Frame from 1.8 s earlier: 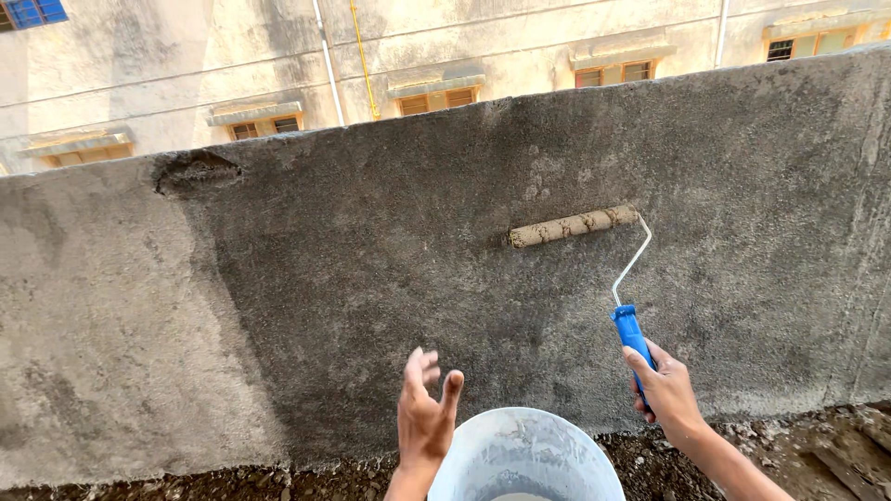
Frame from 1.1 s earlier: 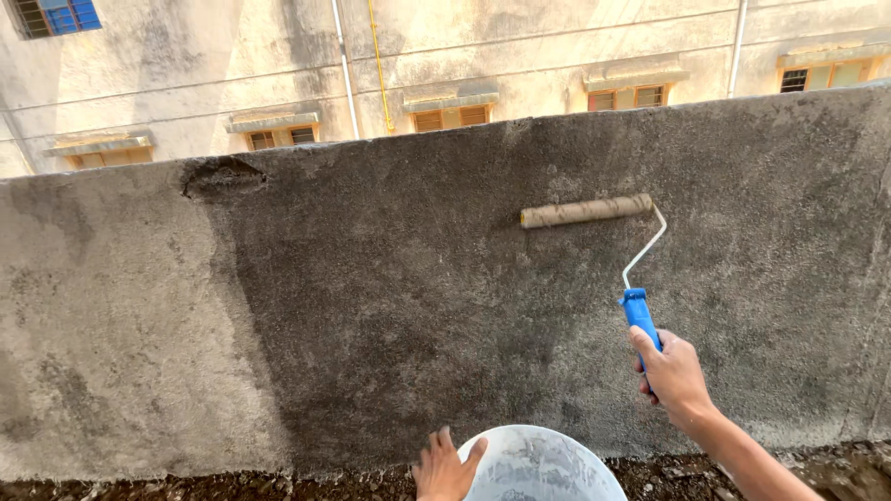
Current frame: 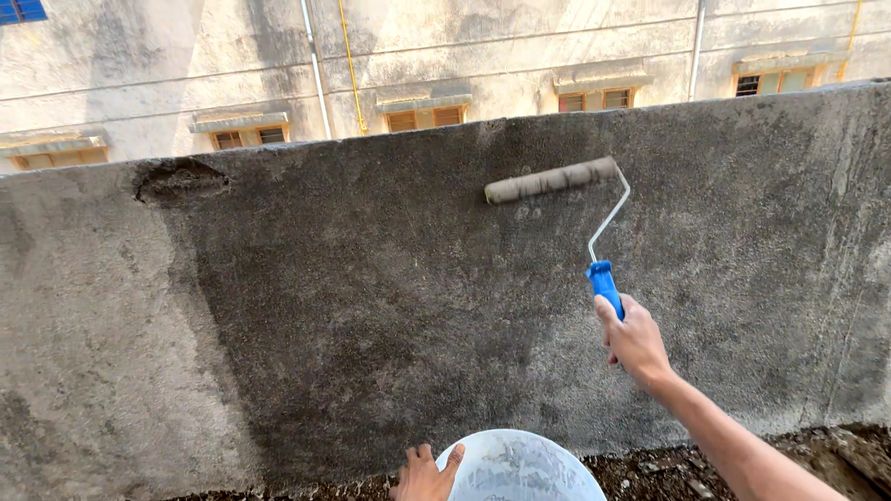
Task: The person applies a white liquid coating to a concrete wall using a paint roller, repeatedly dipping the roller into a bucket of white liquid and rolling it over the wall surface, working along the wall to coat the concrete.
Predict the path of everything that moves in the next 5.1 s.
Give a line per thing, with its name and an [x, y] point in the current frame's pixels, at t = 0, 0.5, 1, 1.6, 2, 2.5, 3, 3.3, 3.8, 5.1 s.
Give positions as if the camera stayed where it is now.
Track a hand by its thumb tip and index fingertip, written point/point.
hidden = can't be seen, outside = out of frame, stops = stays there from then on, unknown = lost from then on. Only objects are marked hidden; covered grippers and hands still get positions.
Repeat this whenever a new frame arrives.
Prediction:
paint roller with blue handle: [606, 224] [600, 265] [624, 366] [608, 361] [538, 325] [409, 293] [498, 320] [361, 328] [497, 328] [449, 381]
white plastic bucket: [515, 475] [519, 499] outside outside outside outside outside outside outside outside
left hand: [465, 440]/[425, 446] [461, 444]/[426, 451] [461, 449]/[426, 452] [460, 447]/[428, 451] [462, 444]/[429, 449] [459, 440]/[428, 448] [460, 439]/[434, 449] [460, 440]/[436, 451] [460, 447]/[436, 462] [518, 417]/[521, 430]
right hand: [598, 300]/[602, 314] [594, 340]/[599, 357] [633, 448]/[650, 475] [637, 449]/[658, 454] [585, 406]/[595, 377] [468, 361]/[479, 333] [560, 386]/[567, 359] [427, 380]/[437, 356] [575, 379]/[588, 359] [549, 432]/[551, 405]

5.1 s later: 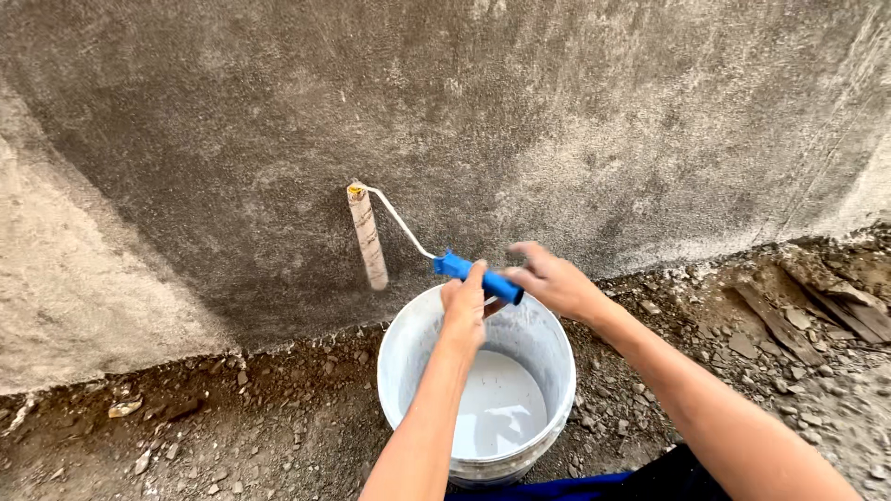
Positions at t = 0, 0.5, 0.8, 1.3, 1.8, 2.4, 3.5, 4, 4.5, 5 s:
paint roller with blue handle: [405, 231] [381, 262] [403, 227] [431, 95] [446, 107] outside [486, 83] [465, 149] [482, 149] [437, 206]
white plastic bucket: [477, 384] [479, 364] [477, 357] [478, 350] [486, 334] [482, 334] [489, 348] [476, 353] [483, 353] [475, 354]
left hand: [481, 261]/[484, 273] [412, 347]/[404, 351] [381, 313]/[372, 317] [420, 183]/[405, 204] [441, 192]/[421, 207] [448, 93]/[430, 123] [463, 172]/[438, 182] [431, 217]/[409, 222] [443, 218]/[420, 221] [401, 262]/[379, 267]
right hand: [511, 274]/[515, 246] [517, 295]/[528, 285] [513, 302]/[524, 288] stops

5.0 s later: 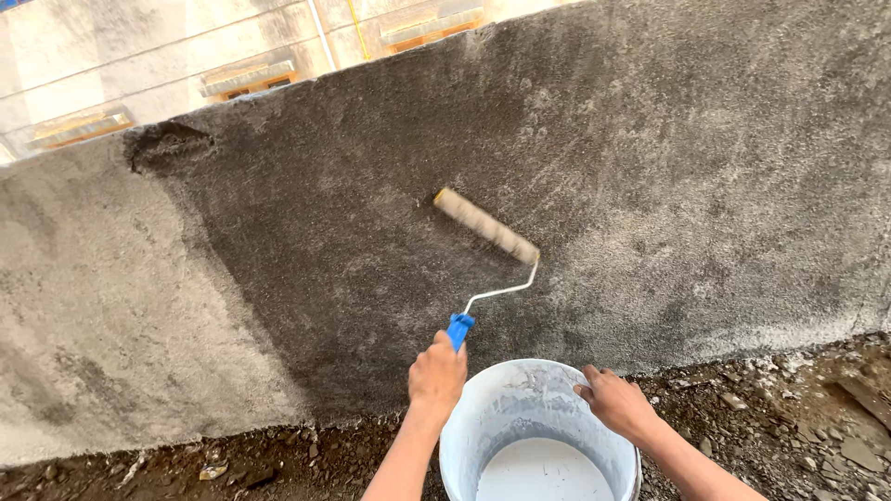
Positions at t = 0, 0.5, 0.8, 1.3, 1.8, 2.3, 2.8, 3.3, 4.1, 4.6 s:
paint roller with blue handle: [497, 292] [538, 256] [461, 337] [508, 286] [525, 290] [470, 124] [495, 256] [478, 113] [500, 234] [495, 141]
left hand: [465, 344]/[445, 348] [499, 306]/[480, 309] [428, 386]/[409, 393] [480, 342]/[461, 349] [524, 352]/[512, 370] [474, 204]/[466, 227] [492, 318]/[479, 334] [472, 195]/[458, 216] [500, 298]/[485, 317] [496, 219]/[482, 237]

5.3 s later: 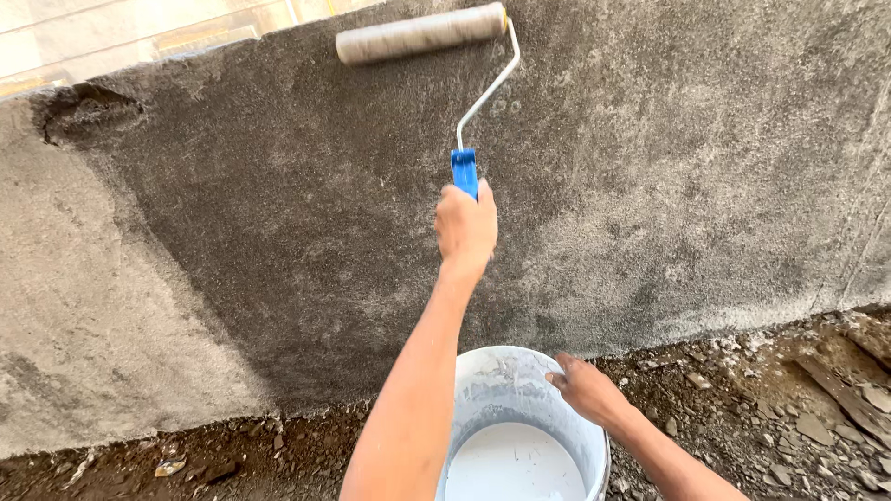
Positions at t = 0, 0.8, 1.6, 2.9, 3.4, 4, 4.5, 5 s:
paint roller with blue handle: [484, 97] [504, 296] [447, 303] [407, 348] [388, 342] [366, 326] [369, 334] [382, 351]
white plastic bucket: [515, 433] [508, 444] [510, 450] [537, 437] [553, 425] [551, 420] [549, 411] [546, 412]
left hand: [482, 182]/[466, 204] [505, 361]/[490, 379] [461, 373]/[457, 390] [408, 421]/[404, 424] [394, 411]/[396, 421] [379, 403]/[382, 414] [392, 403]/[394, 410] [423, 413]/[422, 416]
right hand: [550, 375]/[561, 360] [551, 376]/[561, 368] [550, 375]/[559, 365] [562, 371]/[582, 349] [576, 374]/[603, 350] [578, 372]/[607, 347] [576, 368]/[606, 340] [567, 366]/[600, 336]

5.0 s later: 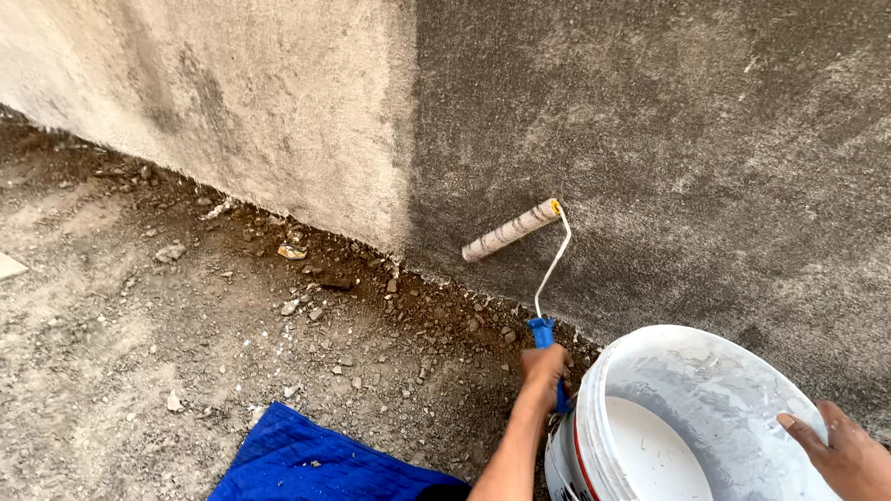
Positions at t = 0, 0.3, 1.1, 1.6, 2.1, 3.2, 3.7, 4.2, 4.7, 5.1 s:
paint roller with blue handle: [551, 267] [498, 223] [479, 227] [451, 220] [521, 263] [735, 205] [856, 191] outside outside [879, 167]
white plastic bucket: [691, 426] [693, 426] [695, 429] [698, 437] [700, 448] [711, 451] [727, 443] [725, 446] [722, 450] [713, 465]
left hand: [563, 351]/[561, 354] [523, 305]/[516, 311] [526, 300]/[515, 303] [506, 289]/[498, 293] [561, 340]/[554, 344] [727, 353]/[670, 330] [692, 356]/[656, 329] [678, 355]/[650, 330] stops
right hand: [764, 403]/[820, 395] [772, 408]/[825, 402] [773, 409]/[806, 415] [784, 420]/[823, 433] [779, 413]/[819, 406] [736, 354]/[757, 337] [813, 339]/[877, 301] [797, 134]/[854, 68] [859, 360]/outside [841, 320]/outside

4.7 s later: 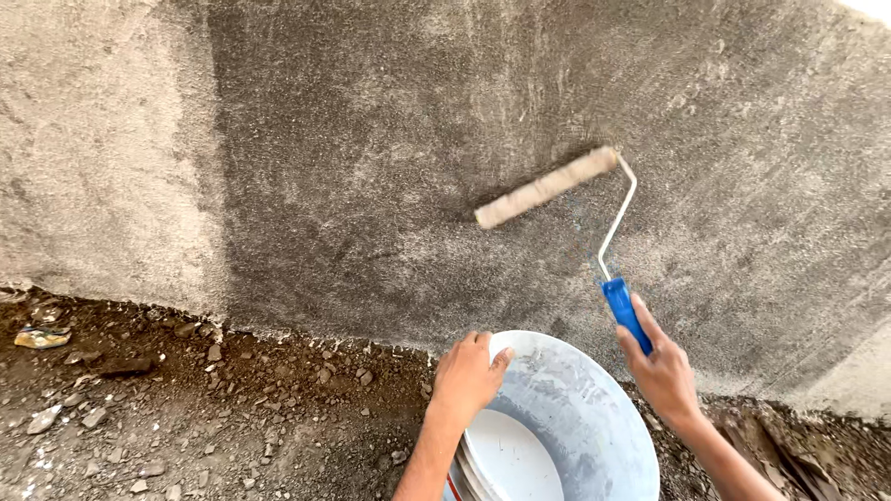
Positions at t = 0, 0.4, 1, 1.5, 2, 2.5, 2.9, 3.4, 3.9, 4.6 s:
paint roller with blue handle: [615, 225] [602, 191] [572, 154] [604, 230] [530, 101] [651, 250] [629, 241] [386, 158] [511, 217] [334, 210]
white plastic bucket: [551, 427] [547, 442] [549, 449] [547, 452] [549, 445] [549, 444] [549, 440] [554, 431] [551, 431] [543, 426]
right hand: [617, 329]/[638, 292] [603, 302]/[627, 265] [582, 256]/[604, 215] [603, 331]/[624, 296] [552, 196]/[578, 154] [682, 347]/[692, 309] [668, 339]/[678, 296] [459, 248]/[460, 205] [571, 302]/[570, 261] [418, 276]/[415, 235]

